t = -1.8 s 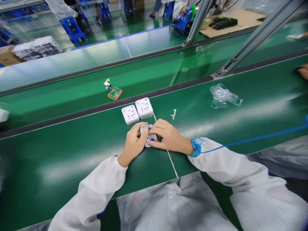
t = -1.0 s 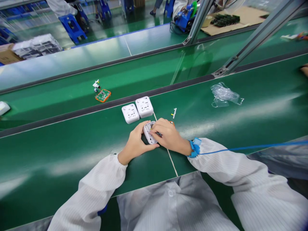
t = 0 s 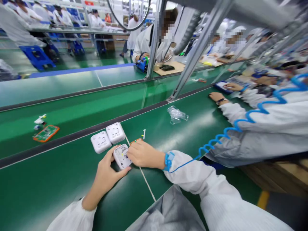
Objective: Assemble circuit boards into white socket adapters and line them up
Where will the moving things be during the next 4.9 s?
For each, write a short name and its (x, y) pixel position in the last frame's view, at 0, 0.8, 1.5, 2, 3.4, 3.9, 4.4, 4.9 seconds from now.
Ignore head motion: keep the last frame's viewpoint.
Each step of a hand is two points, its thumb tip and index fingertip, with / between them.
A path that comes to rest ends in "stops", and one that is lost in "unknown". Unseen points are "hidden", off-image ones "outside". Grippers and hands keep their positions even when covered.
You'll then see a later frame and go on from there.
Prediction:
white socket adapter housing: (122, 157) (124, 155) (125, 158) (120, 159) (125, 96) (118, 97) stops
green circuit board in orange frame: hidden hidden hidden (131, 157) (129, 102) (126, 103) stops
left hand: (129, 166)/(120, 146) (128, 163)/(121, 145) (126, 163)/(124, 149) (122, 160)/(122, 150) (129, 168)/(131, 162) (128, 166)/(131, 162) (129, 166)/(131, 161) (129, 165)/(131, 159)
right hand: (129, 156)/(132, 156) (126, 154)/(131, 155) (123, 160)/(120, 145) (128, 160)/(121, 150) (131, 105)/(138, 93) (149, 104)/(150, 104) (148, 132)/(142, 130) (145, 132)/(143, 134)

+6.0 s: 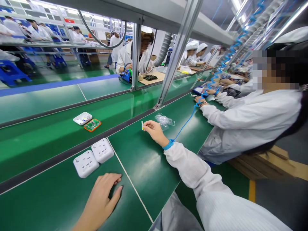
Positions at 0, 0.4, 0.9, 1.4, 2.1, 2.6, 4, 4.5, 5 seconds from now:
right hand: (143, 126)/(143, 125) (144, 123)/(146, 129) (141, 128)/(143, 132) (141, 129)/(143, 132) (141, 128)/(142, 128) (142, 130)/(145, 128) (143, 126)/(147, 124) stops

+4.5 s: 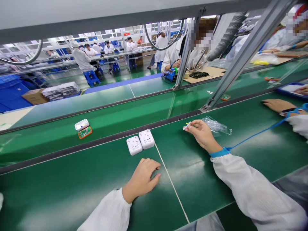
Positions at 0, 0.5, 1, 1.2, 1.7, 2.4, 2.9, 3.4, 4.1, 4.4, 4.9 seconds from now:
small white plastic lever with yellow tab: (187, 126) (187, 127) (185, 129) (185, 127) (186, 129) (187, 125) (191, 129) (191, 124) (194, 126) (194, 124) (195, 122)
right hand: (187, 127)/(191, 124) (189, 125)/(192, 124) (186, 128)/(191, 124) (186, 128)/(190, 124) (186, 127)/(191, 123) (188, 125)/(194, 121) (189, 124)/(193, 122) (192, 123)/(198, 120) (193, 123)/(197, 120) (195, 123)/(199, 119) (195, 123)/(200, 118)

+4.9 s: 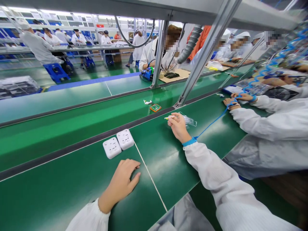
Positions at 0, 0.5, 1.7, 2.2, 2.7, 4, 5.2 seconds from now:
small white plastic lever with yellow tab: (168, 118) (166, 126) hidden hidden (163, 134) stops
green circuit board in orange frame: (155, 108) (155, 108) hidden (103, 197) (128, 196) (137, 189) (138, 178)
left hand: (138, 172)/(141, 167) (139, 172)/(141, 168) (139, 176)/(140, 172) (111, 175)/(109, 159) (139, 175)/(126, 157) (141, 182)/(138, 159) (131, 165)/(130, 162)

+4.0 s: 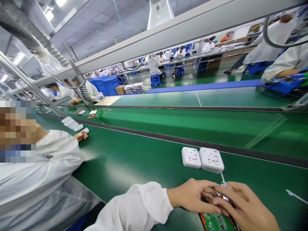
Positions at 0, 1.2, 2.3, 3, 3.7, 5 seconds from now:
green circuit board in orange frame: (218, 221) (218, 212) (216, 228) (220, 224) (223, 211) (223, 211)
white socket adapter housing: (191, 157) (191, 157) (191, 157) (191, 157) (203, 156) (202, 187)
left hand: (226, 220)/(225, 190) (214, 189)/(212, 183) (211, 193)/(211, 184) (222, 198)/(217, 189) (213, 161)/(211, 155) (201, 174)/(201, 173)
right hand: (218, 196)/(214, 188) (223, 185)/(219, 183) (216, 192)/(217, 198) (225, 199)/(222, 201) (242, 200)/(244, 188) (211, 183)/(207, 182)

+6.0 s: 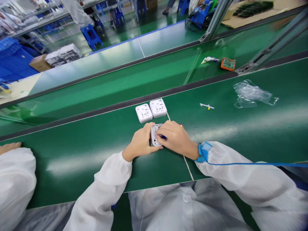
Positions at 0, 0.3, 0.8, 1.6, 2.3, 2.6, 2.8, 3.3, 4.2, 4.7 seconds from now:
green circuit board in orange frame: (172, 139) (172, 139) (172, 139) (170, 134) (169, 130) (171, 130) (172, 131) (175, 132) (179, 117) (171, 75)
white socket adapter housing: (157, 135) (156, 134) (156, 134) (157, 133) (159, 137) (160, 138) (161, 138) (158, 135) (166, 116) (165, 70)
left hand: (163, 148)/(157, 124) (162, 145)/(157, 126) (160, 144)/(157, 127) (161, 144)/(155, 124) (160, 146)/(158, 125) (163, 146)/(162, 128) (162, 146)/(162, 129) (164, 149)/(155, 124) (167, 148)/(158, 124) (165, 147)/(163, 137)
right hand: (159, 133)/(160, 137) (159, 132)/(160, 137) (159, 133)/(160, 139) (164, 132)/(163, 133) (160, 138)/(161, 122) (160, 142)/(158, 130) (159, 141)/(162, 132) (175, 146)/(166, 126) (169, 127)/(166, 105) (163, 79)/(171, 69)

